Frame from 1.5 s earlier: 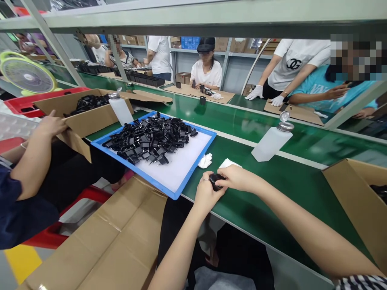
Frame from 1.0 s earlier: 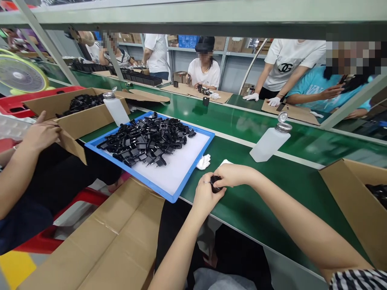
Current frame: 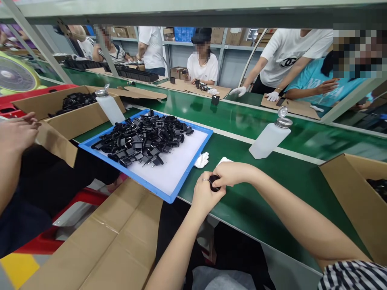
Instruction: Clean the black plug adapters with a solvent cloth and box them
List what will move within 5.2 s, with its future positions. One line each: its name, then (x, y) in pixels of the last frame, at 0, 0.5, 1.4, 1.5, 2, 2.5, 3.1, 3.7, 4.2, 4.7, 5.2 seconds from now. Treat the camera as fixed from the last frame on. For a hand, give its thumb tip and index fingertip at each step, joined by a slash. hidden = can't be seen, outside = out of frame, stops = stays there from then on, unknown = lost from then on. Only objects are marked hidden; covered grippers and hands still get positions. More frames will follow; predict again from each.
black plug adapter: (215, 183) (214, 184) (206, 190) (201, 192) (207, 194) (220, 190) (219, 191) (220, 190) (213, 198) (215, 197) (216, 198)
left hand: (222, 185)/(216, 178) (220, 186)/(214, 179) (216, 196)/(206, 178) (213, 196)/(202, 179) (219, 199)/(202, 181) (230, 193)/(220, 187) (231, 197)/(219, 186) (230, 196)/(219, 184) (222, 201)/(217, 189) (214, 204)/(214, 191) (210, 204)/(211, 201)
right hand: (214, 186)/(225, 187) (213, 187)/(224, 186) (209, 190)/(216, 193) (205, 184)/(210, 186) (213, 187)/(208, 183) (219, 185)/(215, 185) (221, 193)/(217, 189) (221, 190)/(220, 189) (219, 199)/(215, 197) (221, 200)/(217, 196) (222, 200)/(221, 200)

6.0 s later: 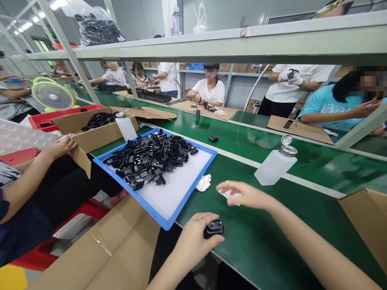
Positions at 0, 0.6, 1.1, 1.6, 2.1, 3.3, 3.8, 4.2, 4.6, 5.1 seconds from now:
black adapter housing: (213, 139) (221, 138) (239, 159) (295, 185) (237, 189) (220, 198) (218, 199) (210, 197) (210, 198) (215, 198)
black two-pin plug cap: hidden hidden hidden hidden hidden hidden (229, 186) (219, 196) stops
right hand: (224, 201)/(216, 188) (218, 139)/(225, 134) (230, 170)/(236, 151) (256, 191)/(278, 163) (231, 196)/(232, 176) (226, 195)/(216, 189) (229, 190)/(226, 184) (221, 199)/(216, 195) (219, 198)/(214, 194) (219, 201)/(216, 193)

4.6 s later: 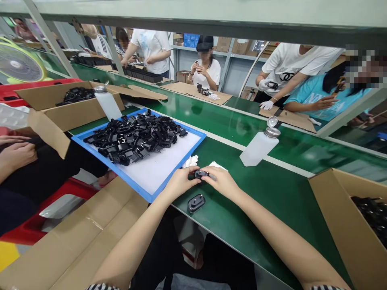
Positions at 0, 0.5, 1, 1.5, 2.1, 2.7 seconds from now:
black adapter housing: (194, 175) (199, 176) (203, 176) (199, 178) (201, 180) (193, 186)
black two-pin plug cap: (203, 173) (202, 173) (203, 173) (201, 176) (202, 178) (194, 182)
left hand: (199, 180)/(200, 169) (199, 179)/(198, 170) (199, 181)/(195, 176) (196, 182)/(198, 174) (195, 182)/(197, 179) (187, 207)/(187, 177)
right hand: (203, 176)/(199, 172) (203, 179)/(202, 172) (203, 179)/(204, 177) (202, 183)/(203, 177) (202, 185)/(201, 180) (203, 179)/(196, 171)

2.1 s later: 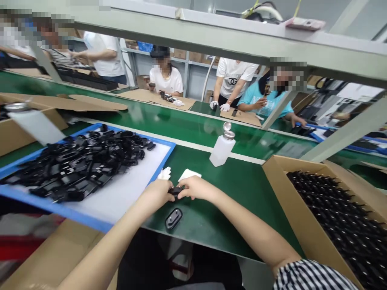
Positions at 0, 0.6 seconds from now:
black adapter housing: (177, 193) (169, 201)
black two-pin plug cap: (177, 190) (169, 197)
left hand: (171, 197)/(173, 192) (166, 226)/(162, 194)
right hand: (178, 197)/(177, 192) (177, 192)/(170, 185)

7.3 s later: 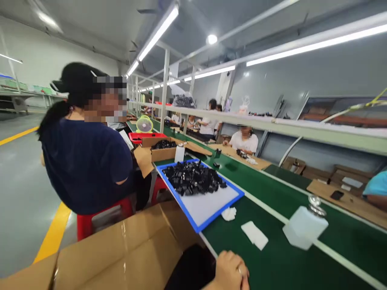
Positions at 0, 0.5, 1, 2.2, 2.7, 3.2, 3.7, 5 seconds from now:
white folded cleaning cloth: (255, 234) (255, 234) (255, 234) (253, 210) (266, 225) (272, 236) (271, 233) (285, 250)
black adapter housing: (216, 165) (216, 165) (216, 165) (216, 165) (216, 165) (216, 165) (216, 165) (247, 204)
left hand: (248, 274)/(245, 272) (251, 221)/(251, 221) (256, 220)/(253, 218) (250, 196)/(254, 196) (264, 206)/(269, 208) (268, 198)/(270, 208) (272, 230)/(272, 228) (259, 196)/(266, 202)

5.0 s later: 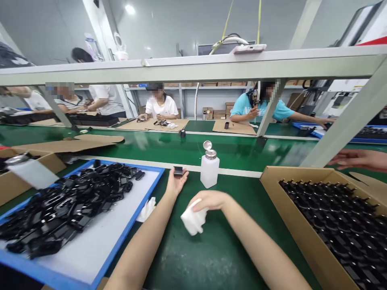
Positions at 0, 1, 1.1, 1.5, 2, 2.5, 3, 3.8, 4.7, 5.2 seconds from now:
white folded cleaning cloth: (194, 217) (212, 151) (212, 153) (213, 153) (224, 159) (214, 151) (215, 153) (216, 153) (216, 154) (219, 149)
black adapter housing: (178, 172) (166, 187) (167, 187) (168, 188) (169, 189) (174, 189) (174, 189) (174, 190) (175, 190) (169, 187)
left hand: (174, 167)/(181, 168) (192, 191)/(185, 180) (193, 191)/(186, 181) (192, 192)/(186, 182) (191, 193)/(186, 183) (192, 195)/(186, 184) (192, 195)/(187, 185) (192, 195)/(187, 185) (192, 194)/(186, 184) (189, 189)/(183, 180)
right hand: (196, 209)/(191, 208) (213, 154)/(207, 146) (213, 155)/(207, 148) (213, 155)/(207, 148) (224, 154)/(221, 154) (212, 153)/(208, 148) (213, 154)/(209, 149) (214, 153)/(210, 149) (214, 154)/(208, 151) (220, 147)/(215, 144)

